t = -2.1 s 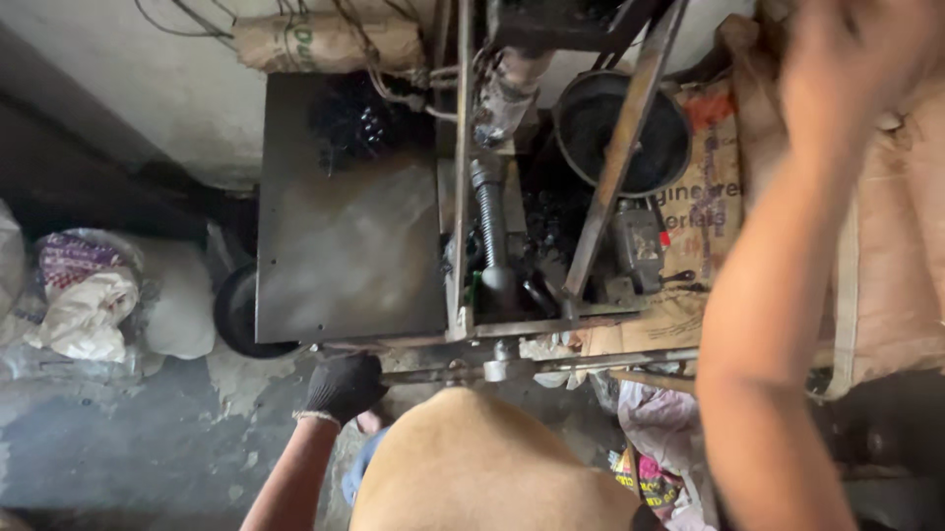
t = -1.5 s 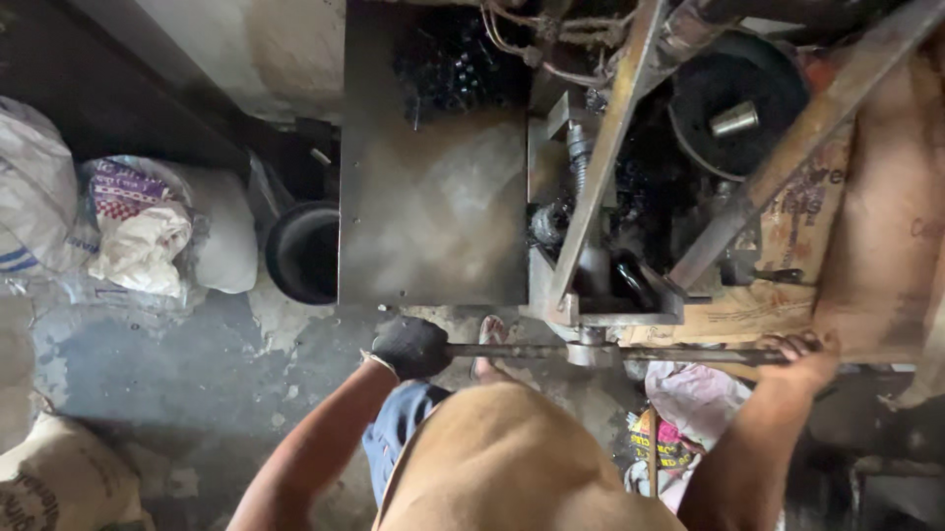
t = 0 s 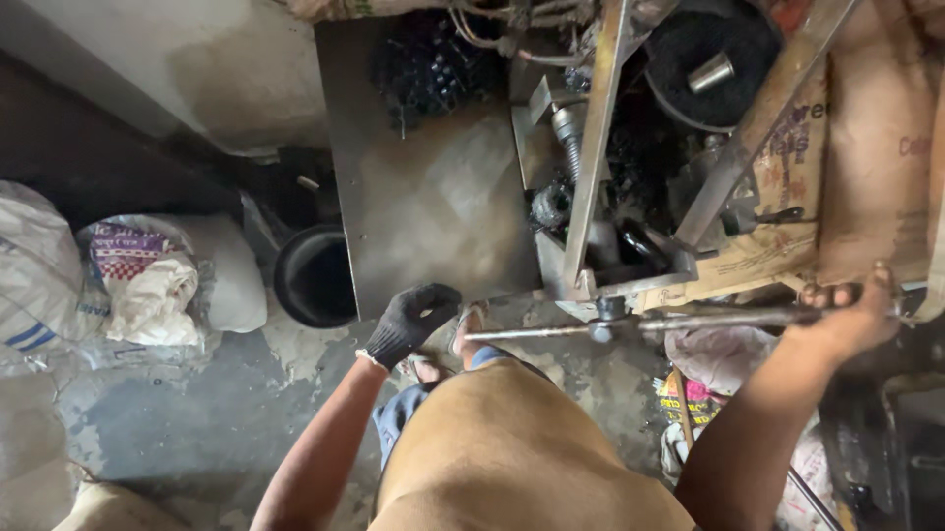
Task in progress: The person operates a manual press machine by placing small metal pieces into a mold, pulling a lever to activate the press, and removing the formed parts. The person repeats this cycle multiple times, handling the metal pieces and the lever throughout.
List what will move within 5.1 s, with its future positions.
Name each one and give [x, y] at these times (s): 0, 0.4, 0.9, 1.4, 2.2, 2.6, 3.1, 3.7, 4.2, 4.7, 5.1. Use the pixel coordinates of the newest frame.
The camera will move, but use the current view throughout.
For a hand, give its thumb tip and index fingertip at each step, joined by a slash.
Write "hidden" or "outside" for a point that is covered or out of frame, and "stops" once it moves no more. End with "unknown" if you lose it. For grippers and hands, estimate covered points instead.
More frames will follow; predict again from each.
metal mold half with pins: [540, 100] [540, 100] [560, 100] [478, 169] [455, 203] [483, 221] [480, 236] [417, 252] [421, 251] [421, 250] [422, 261]
metal mold half with cavities: hidden hidden [564, 102] [485, 166] [452, 240] [489, 241] [486, 252] [467, 223] [467, 223] [467, 223] [468, 236]
black molded plastic part: hidden hidden hidden hidden hidden hidden hidden [469, 225] [485, 156] hidden hidden
left hand: [452, 313]/[456, 298] [518, 215]/[507, 197] [540, 94]/[509, 78] [470, 184]/[447, 137] [464, 216]/[451, 183] [495, 261]/[496, 185] [480, 269]/[484, 198] [441, 291]/[376, 218] [448, 290]/[390, 220] [442, 286]/[392, 221] [443, 291]/[395, 231]
right hand: [879, 272]/[872, 274] [725, 164]/[724, 158] [581, 105]/[576, 121] [628, 212]/[627, 200] [627, 240]/[630, 237] [627, 234]/[630, 231] [635, 236]/[636, 235] [483, 220]/[497, 217] [484, 133]/[490, 136] [475, 157]/[479, 138] [503, 252]/[465, 209]

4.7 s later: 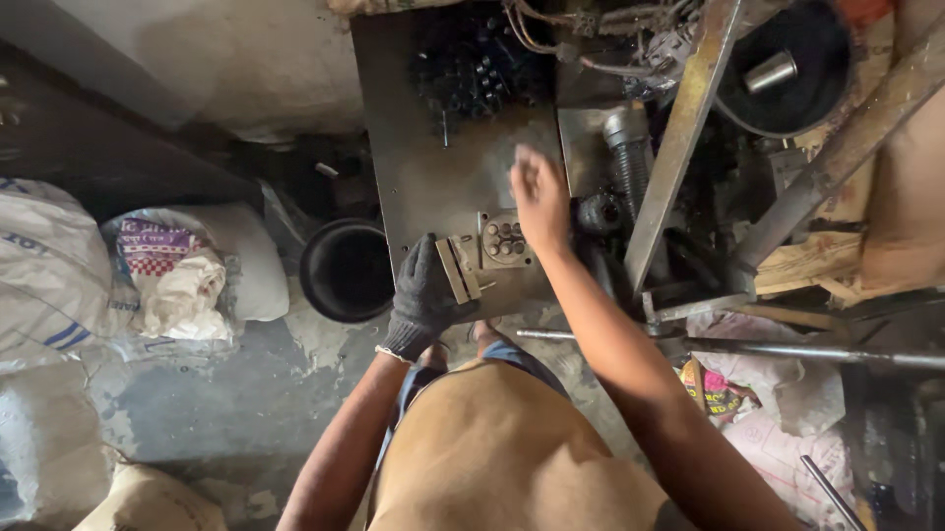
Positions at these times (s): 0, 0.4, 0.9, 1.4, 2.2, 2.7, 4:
steel screw handle bar: [667, 344] [667, 344] [667, 344] [667, 344] [667, 344] [667, 344] [638, 348]
metal mold half with pins: [458, 268] [459, 280] [461, 262] [482, 267] [569, 121] [583, 119] [604, 101]
metal mold half with cavities: [503, 240] [504, 252] [492, 269] [498, 274] [587, 133] [589, 128] hidden
left hand: [477, 303]/[427, 237] [479, 310]/[430, 248] [465, 302]/[448, 229] [498, 303]/[468, 251] [577, 160]/[550, 123] [569, 133]/[564, 112] [466, 282]/[462, 258]
right hand: [514, 169]/[519, 149] [539, 268]/[502, 224] [492, 301]/[491, 235] [549, 278]/[553, 231] [679, 266]/[694, 247] [673, 275]/[682, 263] [747, 355]/[763, 339]

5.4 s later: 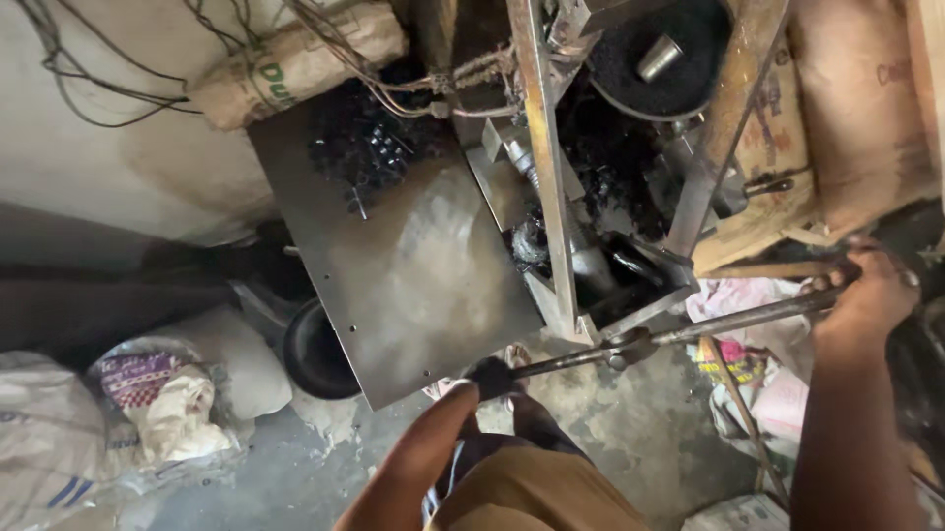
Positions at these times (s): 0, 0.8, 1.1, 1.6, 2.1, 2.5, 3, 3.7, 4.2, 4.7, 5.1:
steel screw handle bar: [628, 348] [607, 332] [593, 329] [579, 323] [579, 327] [594, 328] [599, 327] [603, 328] [604, 325] [606, 328] [600, 322]
black switch lever: [769, 186] [769, 186] [769, 186] [772, 152] [723, 122] [738, 124] [737, 121] [744, 121] [749, 118] [763, 120] [766, 99]
left hand: [523, 397]/[514, 390] [503, 410]/[486, 404] [540, 368]/[528, 374] [537, 371]/[530, 373] [544, 371]/[534, 373] [569, 371]/[550, 377] [568, 370]/[552, 376] [568, 371]/[552, 379] [569, 371]/[552, 377] [572, 375]/[555, 379] [557, 360]/[544, 367]
right hand: [853, 260]/[860, 253] [786, 217]/[766, 214] [775, 219]/[747, 220] [752, 149]/[753, 130] [709, 118]/[703, 108] [718, 119]/[712, 109] [716, 118]/[710, 109] [724, 115]/[715, 105] [727, 112]/[718, 103] [743, 107]/[729, 99] [754, 86]/[740, 71]

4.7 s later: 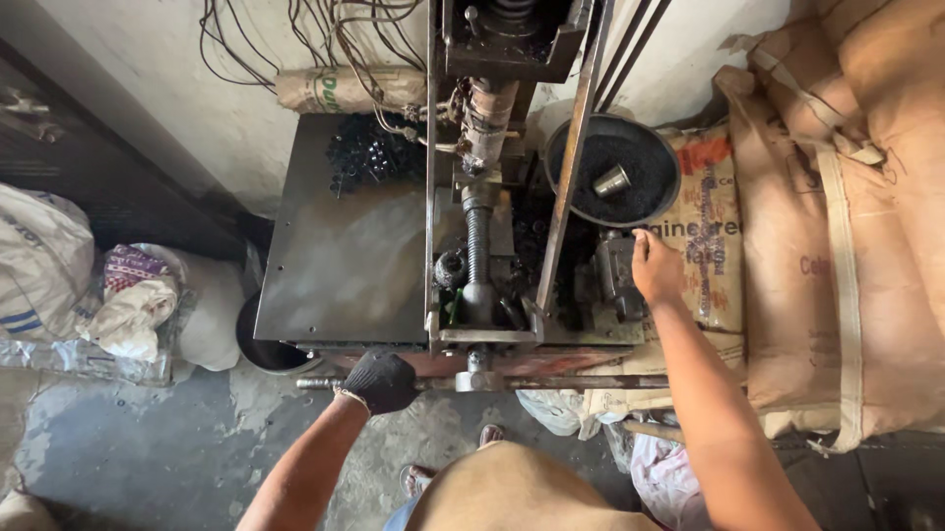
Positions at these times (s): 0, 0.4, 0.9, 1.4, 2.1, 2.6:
black switch lever: [644, 243] [647, 225] [653, 310] [650, 312] [644, 288] [657, 292]
left hand: [415, 388]/[401, 387] [412, 372]/[400, 375] [417, 374]/[406, 371] [411, 372]/[413, 366] [352, 368]/[346, 367] [352, 371]/[347, 369]
right hand: [641, 235]/[637, 229] [650, 220]/[648, 210] [640, 284]/[647, 281] [647, 299]/[651, 280] [646, 268]/[644, 266] [503, 156]/[503, 155]

